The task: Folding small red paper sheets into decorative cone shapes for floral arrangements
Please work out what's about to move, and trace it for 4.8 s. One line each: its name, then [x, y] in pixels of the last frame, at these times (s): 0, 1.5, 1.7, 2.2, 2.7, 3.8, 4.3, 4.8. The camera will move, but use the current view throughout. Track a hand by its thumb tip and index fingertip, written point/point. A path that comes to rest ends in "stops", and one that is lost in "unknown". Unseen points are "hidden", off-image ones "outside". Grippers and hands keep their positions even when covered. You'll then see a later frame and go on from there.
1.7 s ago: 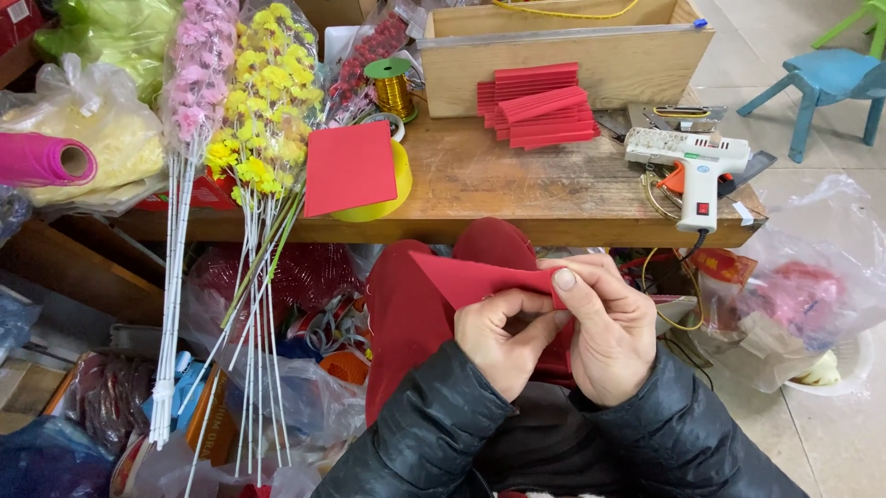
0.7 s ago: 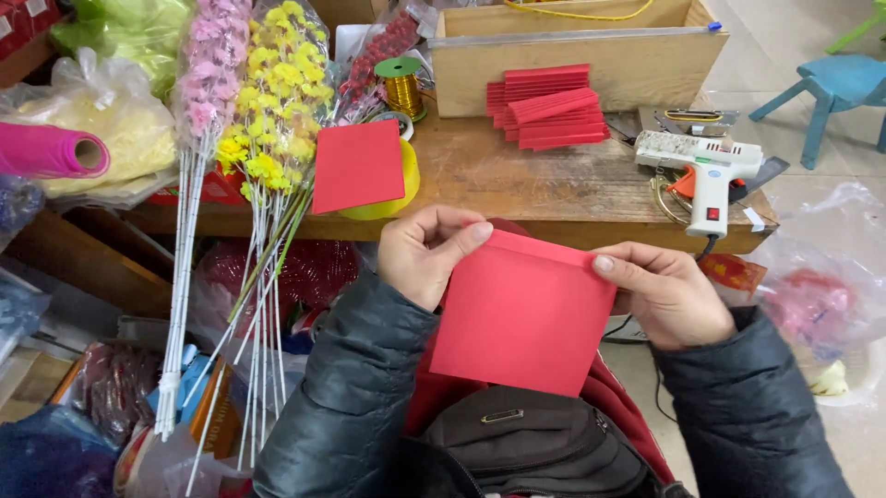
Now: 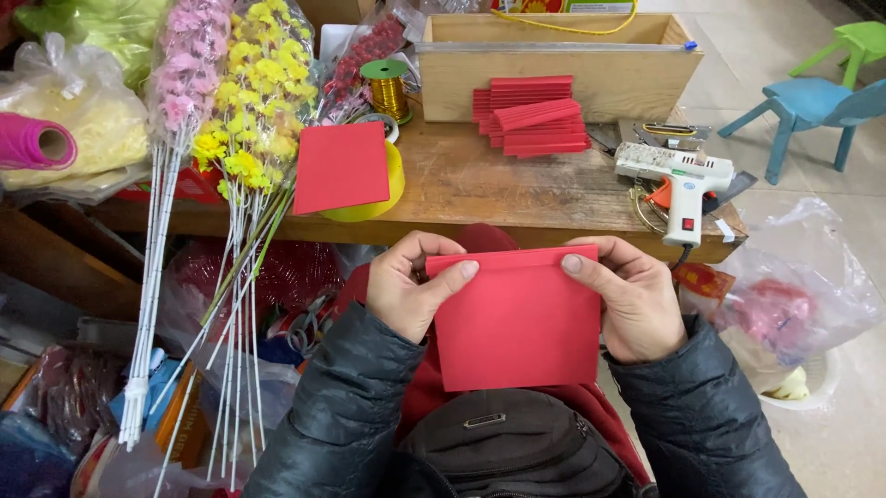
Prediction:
red paper sheet with pleated edge: [516, 317] [509, 326] [528, 332] [495, 237] [479, 193] [450, 241] [464, 252] [450, 275]
left hand: [474, 265]/[461, 247] [475, 296]/[470, 292] [492, 310]/[486, 303] [431, 247]/[426, 243] [450, 265]/[439, 260] [507, 312]/[505, 306] [498, 307]/[488, 280] [515, 312]/[510, 302]
right hand: [563, 260]/[568, 246] [604, 294]/[618, 212] [566, 278]/[561, 234] [563, 272]/[558, 247] [522, 295]/[544, 255] [528, 322]/[525, 290] [540, 308]/[541, 291] [525, 314]/[527, 299]

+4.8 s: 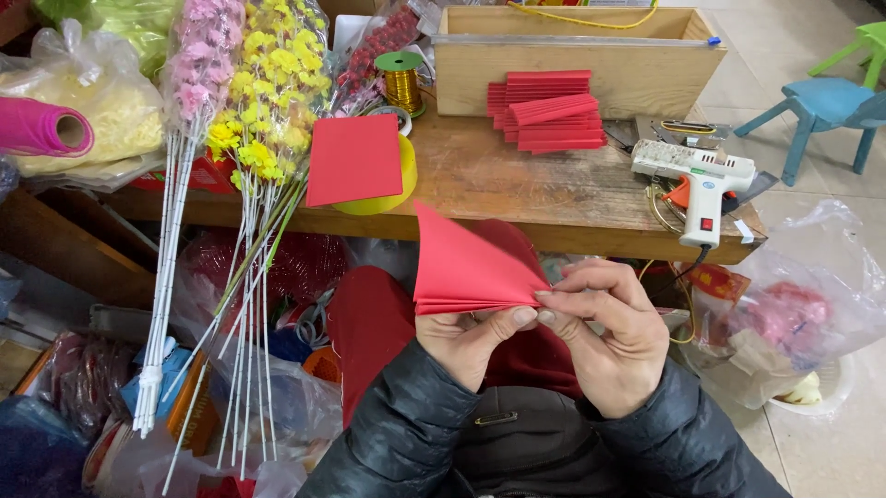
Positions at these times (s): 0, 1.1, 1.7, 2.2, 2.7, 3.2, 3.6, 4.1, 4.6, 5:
red paper sheet with pleated edge: [467, 273] [496, 280] [513, 291] [516, 292] [517, 287] [534, 303] [545, 299] [544, 298] [517, 309] [516, 336]
left hand: [532, 311]/[527, 301] [507, 309]/[507, 284] [527, 323]/[523, 306] [522, 322]/[513, 305] [526, 321]/[529, 307] [532, 318]/[528, 309] [540, 304]/[538, 296] [547, 306]/[541, 307] [559, 318]/[538, 284] [518, 290]/[509, 287]
right hand: [542, 313]/[544, 298] [548, 314]/[550, 298] [545, 321]/[546, 300] [544, 320]/[546, 298] [540, 326]/[542, 291] [548, 326]/[550, 304] [555, 317]/[553, 295] [566, 305]/[555, 298] [550, 316]/[549, 305] [551, 341]/[571, 340]

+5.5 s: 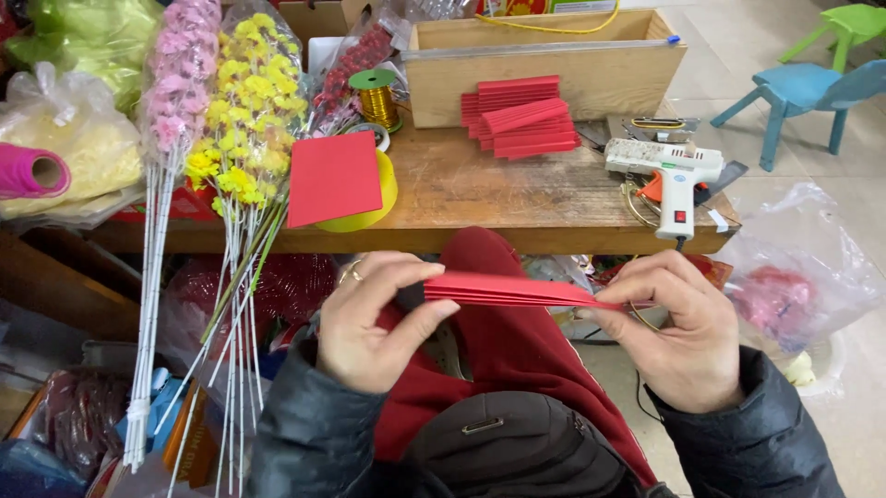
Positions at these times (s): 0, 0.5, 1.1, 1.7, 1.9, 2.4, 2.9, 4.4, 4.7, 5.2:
red paper sheet with pleated edge: [509, 292] [554, 313] [512, 261] [384, 210] [388, 202] [468, 213] [448, 234] [442, 285] [442, 299] [457, 298]
left hand: [450, 302]/[436, 270] [526, 320]/[522, 309] [446, 260]/[444, 261] [355, 256]/[352, 270] [360, 263]/[359, 278] [477, 284]/[470, 275] [481, 299]/[478, 296] [495, 326]/[503, 315] [482, 320]/[482, 308] [493, 326]/[490, 300]
right hand: [583, 311]/[599, 301] [571, 322]/[579, 290] [618, 288]/[619, 243] unknown

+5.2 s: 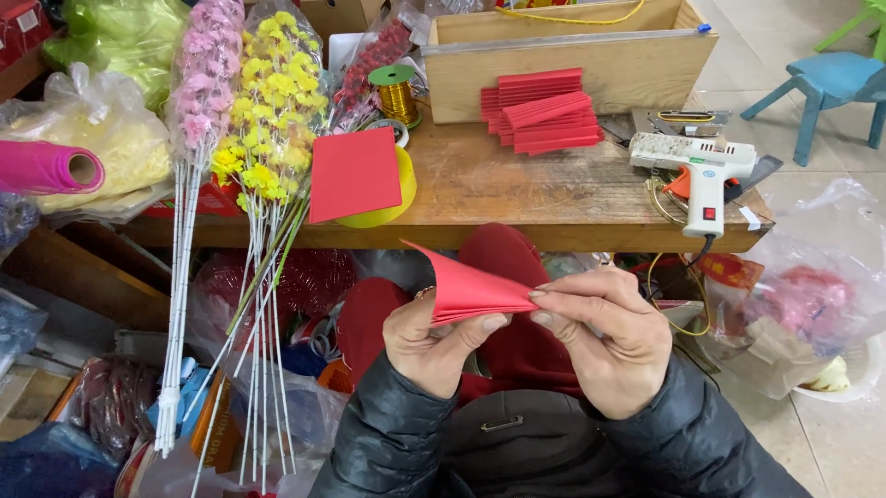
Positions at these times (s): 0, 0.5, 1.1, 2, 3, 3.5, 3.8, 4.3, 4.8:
red paper sheet with pleated edge: [471, 292] [491, 302] [500, 300] [505, 298] [548, 302] [528, 332] [532, 347] [493, 315] [544, 306]
left hand: [506, 321]/[504, 295] [514, 327]/[510, 306] [516, 327]/[509, 312] [524, 323]/[520, 312] [541, 308]/[537, 312] [539, 305]/[542, 274] [541, 281]/[536, 284] [446, 233]/[444, 233] [473, 315]/[469, 296]
right hand: [538, 318]/[536, 302] [534, 320]/[534, 305] [535, 322]/[534, 306] [539, 325]/[534, 298] [560, 306]/[552, 299] [550, 311]/[549, 304] [534, 321]/[541, 323] [576, 320]/[580, 318] [627, 281]/[632, 273]

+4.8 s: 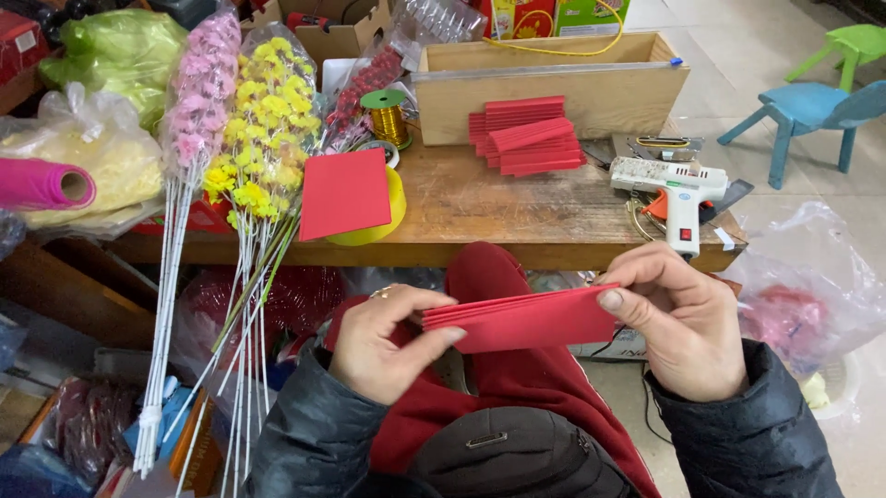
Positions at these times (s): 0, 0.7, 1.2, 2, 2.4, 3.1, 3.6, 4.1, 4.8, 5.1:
red paper sheet with pleated edge: [526, 320] [478, 242] [491, 226] [469, 247] [467, 252] [469, 246] [456, 274] [463, 280] [464, 295] [473, 306]
left hand: [458, 328]/[454, 309] [451, 266]/[452, 256] [467, 278]/[472, 271] [502, 304]/[505, 297] [499, 299]/[504, 300] [513, 318]/[504, 311] [520, 335]/[513, 314] [519, 332]/[513, 307] [519, 334]/[510, 315] [525, 339]/[520, 321]
right hand: [603, 296]/[608, 288] [586, 263]/[599, 238] [525, 311]/[523, 304] [534, 313]/[532, 303] [531, 316]/[529, 307] [534, 332]/[532, 297] [544, 340]/[541, 317] stops

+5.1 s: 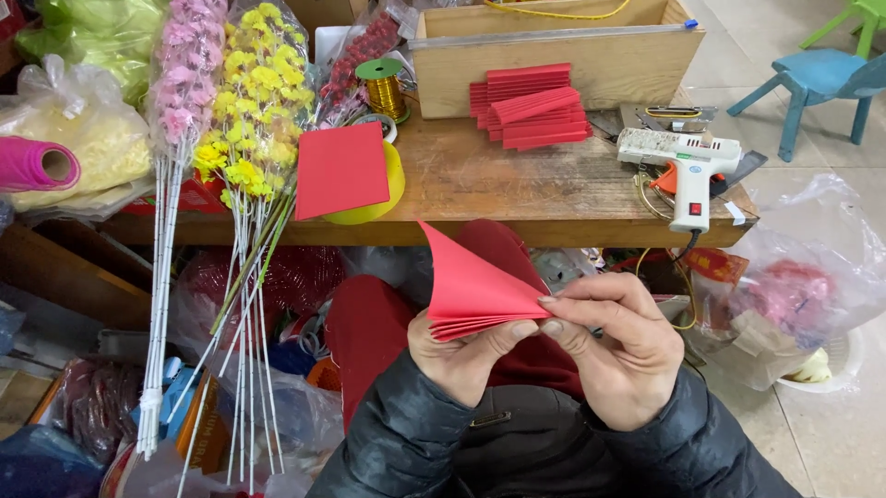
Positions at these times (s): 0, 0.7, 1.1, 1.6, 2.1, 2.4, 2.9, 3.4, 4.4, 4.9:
red paper sheet with pleated edge: [473, 290] [490, 293] [497, 296] [512, 288] [509, 292] [512, 291] [521, 283] [526, 278] [541, 297] [520, 294]
left hand: [528, 325]/[523, 306] [530, 325]/[524, 300] [512, 321]/[510, 302] [525, 328]/[522, 302] [523, 326]/[526, 309] [531, 325]/[528, 305] [521, 318]/[519, 302] [522, 317]/[519, 302] [527, 311]/[527, 287] [543, 304]/[535, 286]
right hand: [550, 324]/[551, 303] [546, 324]/[549, 304] [549, 325]/[559, 296] [547, 327]/[548, 314] [551, 321]/[554, 310] [551, 322]/[554, 305] [555, 314]/[555, 299] [552, 316]/[555, 299] [547, 308]/[552, 289] [551, 294]/[547, 290]

